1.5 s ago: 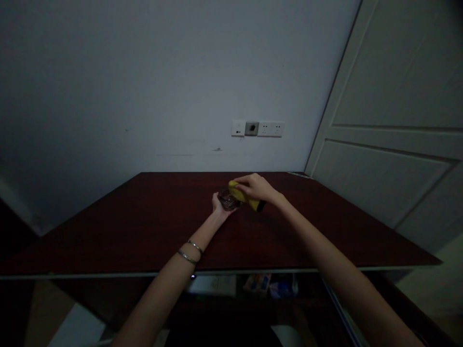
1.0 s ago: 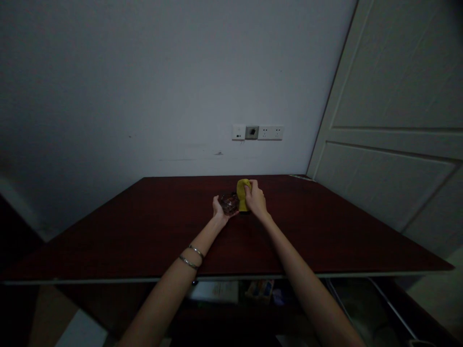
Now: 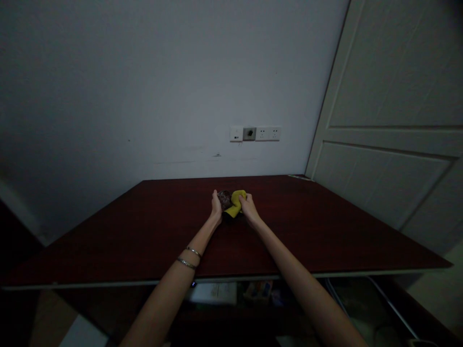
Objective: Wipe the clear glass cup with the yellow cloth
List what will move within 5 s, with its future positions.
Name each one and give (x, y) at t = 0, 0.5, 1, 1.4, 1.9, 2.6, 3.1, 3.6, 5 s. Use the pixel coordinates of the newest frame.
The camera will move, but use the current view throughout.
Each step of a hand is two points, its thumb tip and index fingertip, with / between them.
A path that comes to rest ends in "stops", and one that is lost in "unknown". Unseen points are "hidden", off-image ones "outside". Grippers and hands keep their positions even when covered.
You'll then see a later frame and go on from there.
clear glass cup: (225, 200) (228, 197) (225, 193) (227, 193) (230, 192) (230, 192) (231, 194) (229, 190) (231, 198)
yellow cloth: (237, 202) (240, 200) (237, 195) (237, 193) (240, 192) (243, 191) (244, 189) (243, 190) (249, 190)
left hand: (216, 190)/(226, 194) (229, 195)/(226, 191) (229, 191)/(227, 189) (232, 192)/(231, 192) (231, 191)/(229, 191) (232, 200)/(230, 190) (225, 199)/(231, 195) (228, 193)/(231, 193) (226, 193)/(235, 197)
right hand: (240, 195)/(241, 195) (245, 192)/(246, 191) (236, 206)/(236, 184) (233, 205)/(236, 183) (236, 203)/(239, 184) (238, 202)/(239, 184) (240, 201)/(238, 183) (235, 198)/(240, 184) (252, 185)/(249, 184)

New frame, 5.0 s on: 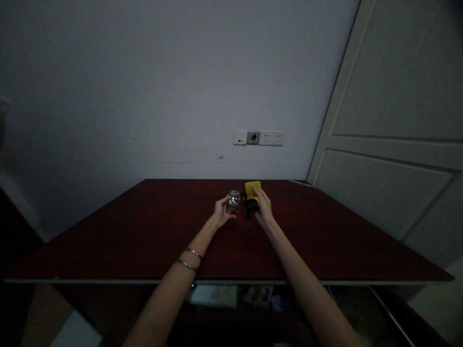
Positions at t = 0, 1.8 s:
yellow cloth: (252, 194) (229, 195)
right hand: (255, 189)/(252, 187) (233, 200)/(225, 191)

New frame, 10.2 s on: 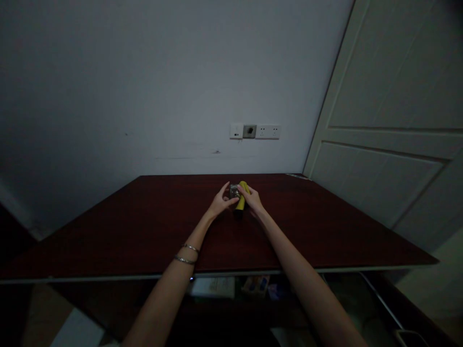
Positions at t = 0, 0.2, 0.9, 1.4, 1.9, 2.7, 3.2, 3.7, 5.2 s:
clear glass cup: (232, 193) (231, 195) (228, 192) (229, 192) (226, 191) (222, 190) (222, 191) (223, 192) (231, 193)
yellow cloth: (242, 198) (241, 197) (236, 193) (237, 195) (234, 190) (226, 188) (228, 188) (227, 189) (239, 194)
left hand: (236, 199)/(229, 182) (239, 204)/(230, 184) (236, 204)/(232, 183) (237, 202)/(231, 182) (235, 202)/(229, 181) (232, 197)/(227, 180) (234, 198)/(229, 183) (234, 198)/(232, 186) (233, 190)/(234, 190)
right hand: (239, 187)/(238, 185) (237, 188)/(237, 184) (236, 195)/(232, 183) (236, 192)/(233, 181) (230, 188)/(226, 179) (226, 194)/(219, 185) (230, 195)/(222, 186) (229, 196)/(221, 188) (237, 194)/(238, 178)

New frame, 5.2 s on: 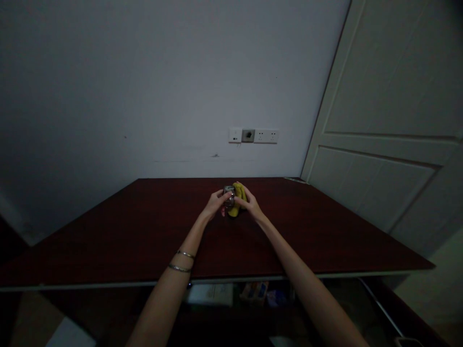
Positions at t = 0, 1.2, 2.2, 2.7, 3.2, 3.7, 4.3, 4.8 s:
yellow cloth: (237, 198) (237, 208) (233, 192) (231, 189) (230, 186) (230, 184) (225, 189) (227, 188)
left hand: (231, 194)/(232, 194) (238, 209)/(232, 192) (235, 202)/(228, 186) (234, 202)/(229, 186) unknown
right hand: (235, 198)/(237, 182) (240, 191)/(234, 194) (230, 190)/(226, 184) (226, 187)/(221, 184) (225, 182)/(222, 187) (224, 182)/(222, 186) (223, 194)/(218, 191) (223, 193)/(218, 188)

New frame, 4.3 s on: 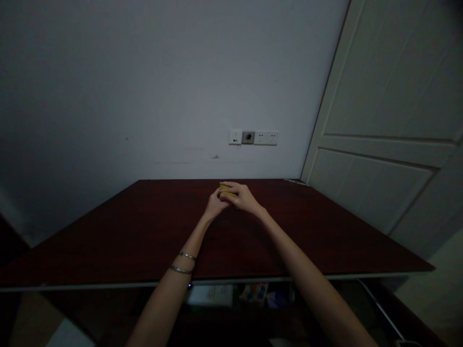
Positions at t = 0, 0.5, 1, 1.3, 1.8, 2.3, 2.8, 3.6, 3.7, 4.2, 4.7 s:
yellow cloth: (226, 190) (227, 189) (229, 191) (233, 191) (227, 189) (236, 198) (235, 198) (238, 202) (238, 204) (232, 195) (233, 193)
left hand: (232, 200)/(228, 190) (233, 199)/(228, 188) (233, 200)/(229, 189) (233, 199)/(229, 190) (234, 203)/(231, 193) (234, 200)/(232, 195) (231, 195)/(231, 202) (235, 209)/(231, 195) (236, 209)/(232, 195) (235, 207)/(230, 190) (236, 204)/(231, 190)
right hand: (223, 195)/(218, 192) (223, 194)/(219, 189) (227, 196)/(222, 189) (228, 188)/(225, 181) (226, 194)/(221, 188) (236, 190)/(233, 181) (228, 204)/(232, 184) (233, 195)/(232, 191) (235, 192)/(233, 191) (231, 194)/(227, 188) (229, 190)/(225, 186)

